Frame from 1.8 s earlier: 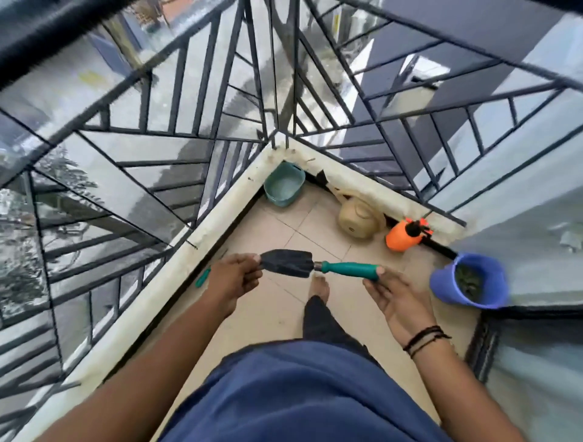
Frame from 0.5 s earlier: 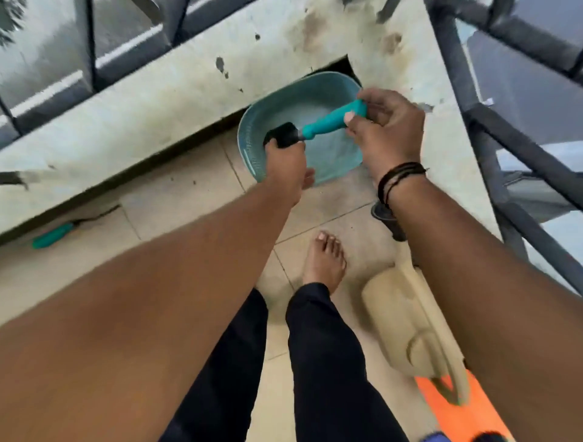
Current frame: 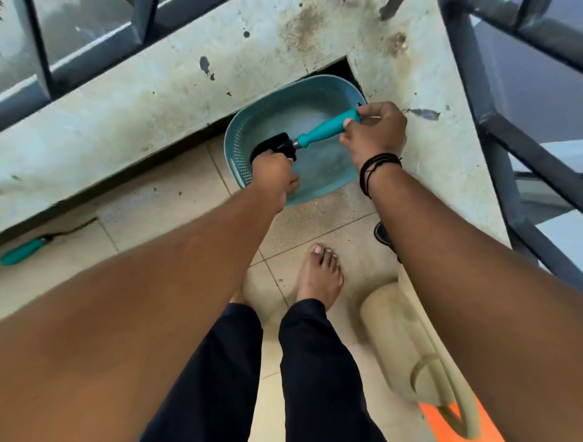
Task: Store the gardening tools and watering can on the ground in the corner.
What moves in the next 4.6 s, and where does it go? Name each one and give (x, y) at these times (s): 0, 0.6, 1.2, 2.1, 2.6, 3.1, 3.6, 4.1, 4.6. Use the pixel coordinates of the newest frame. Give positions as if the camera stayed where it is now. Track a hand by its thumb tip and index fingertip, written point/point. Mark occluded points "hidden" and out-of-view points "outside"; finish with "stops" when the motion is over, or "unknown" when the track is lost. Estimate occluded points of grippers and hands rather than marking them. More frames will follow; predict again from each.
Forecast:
trowel with black blade and teal handle: (303, 140) (279, 157) stops
thin metal weeder with teal handle: (46, 240) (46, 240) (46, 240) (46, 240) (46, 240) (51, 243) (16, 347) (134, 325) (327, 159)
left hand: (319, 225)/(312, 205) (300, 250)/(311, 253) unknown
right hand: (348, 125)/(358, 113) (316, 181)/(312, 167) unknown

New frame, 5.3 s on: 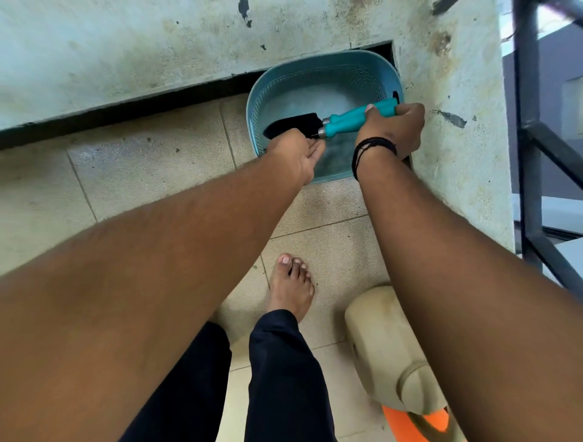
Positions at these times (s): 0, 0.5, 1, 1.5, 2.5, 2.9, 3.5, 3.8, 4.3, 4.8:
left hand: (296, 263)/(305, 271) (307, 176)/(313, 166) unknown
right hand: (375, 103)/(393, 108) (353, 126)/(358, 133) unknown

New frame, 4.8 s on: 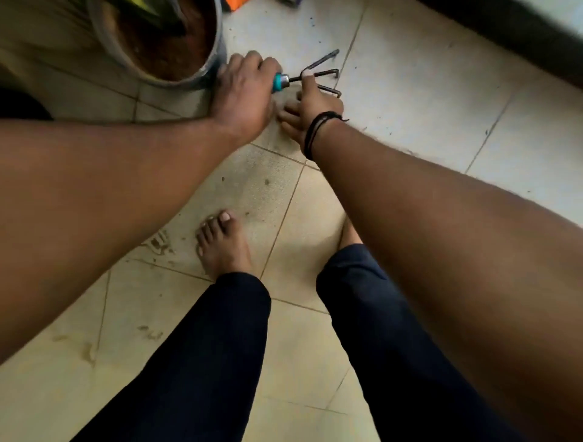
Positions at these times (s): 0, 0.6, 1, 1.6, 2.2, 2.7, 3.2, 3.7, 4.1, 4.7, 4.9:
three-pronged hand rake with teal handle: (286, 81) hidden hidden hidden hidden hidden hidden outside outside outside outside

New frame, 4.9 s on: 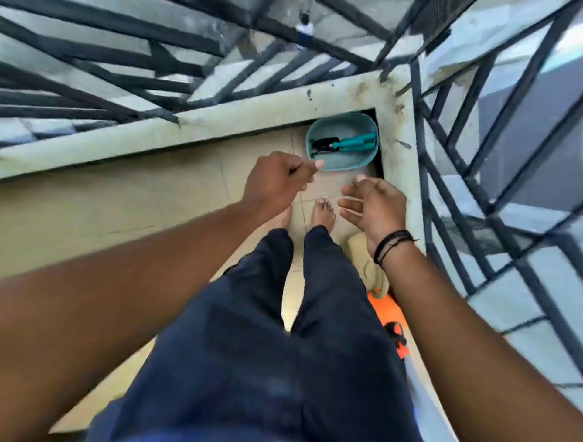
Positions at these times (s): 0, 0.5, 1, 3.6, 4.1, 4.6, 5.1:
orange and grey gardening glove: hidden outside outside (105, 414) outside outside outside
left hand: (318, 161)/(307, 187) (18, 329)/(29, 312) outside (129, 407)/(138, 399) outside outside outside
right hand: (357, 180)/(352, 184) (161, 175)/(157, 193) outside (83, 434)/(100, 423) outside outside outside

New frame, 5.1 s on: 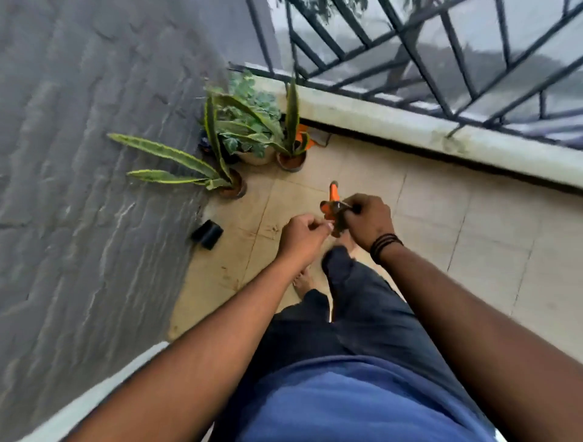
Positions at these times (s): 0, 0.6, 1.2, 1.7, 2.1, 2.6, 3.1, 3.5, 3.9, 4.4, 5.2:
orange and grey gardening glove: (334, 206) (351, 160) (371, 160) (547, 218) outside outside outside outside outside outside outside
orange and grey gardening glove: (310, 138) (310, 138) (360, 152) (542, 201) outside outside outside outside outside outside outside
left hand: (331, 221)/(332, 227) (330, 159)/(329, 161) (357, 151)/(364, 149) (511, 213)/(527, 214) outside outside outside outside outside outside outside
right hand: (347, 208)/(341, 210) (345, 161)/(347, 166) (368, 161)/(369, 165) (540, 211)/(510, 220) outside outside outside outside outside outside outside

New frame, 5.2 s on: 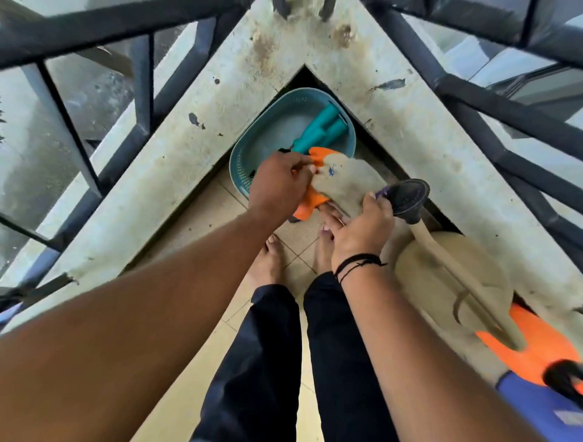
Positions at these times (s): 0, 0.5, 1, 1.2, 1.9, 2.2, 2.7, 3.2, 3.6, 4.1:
orange and grey gardening glove: (334, 180) (329, 194) (333, 189) (334, 190) (330, 192) (328, 188) (329, 198) (329, 198) hidden hidden
left hand: (310, 170)/(315, 163) (316, 201)/(317, 181) (333, 194)/(315, 168) (334, 194)/(319, 167) (325, 196)/(304, 164) (313, 199)/(294, 175) outside/(194, 429) unknown
right hand: (365, 193)/(355, 188) (348, 202)/(342, 205) (332, 198)/(351, 193) (340, 196)/(351, 196) (339, 203)/(344, 217) (334, 195)/(347, 209) unknown

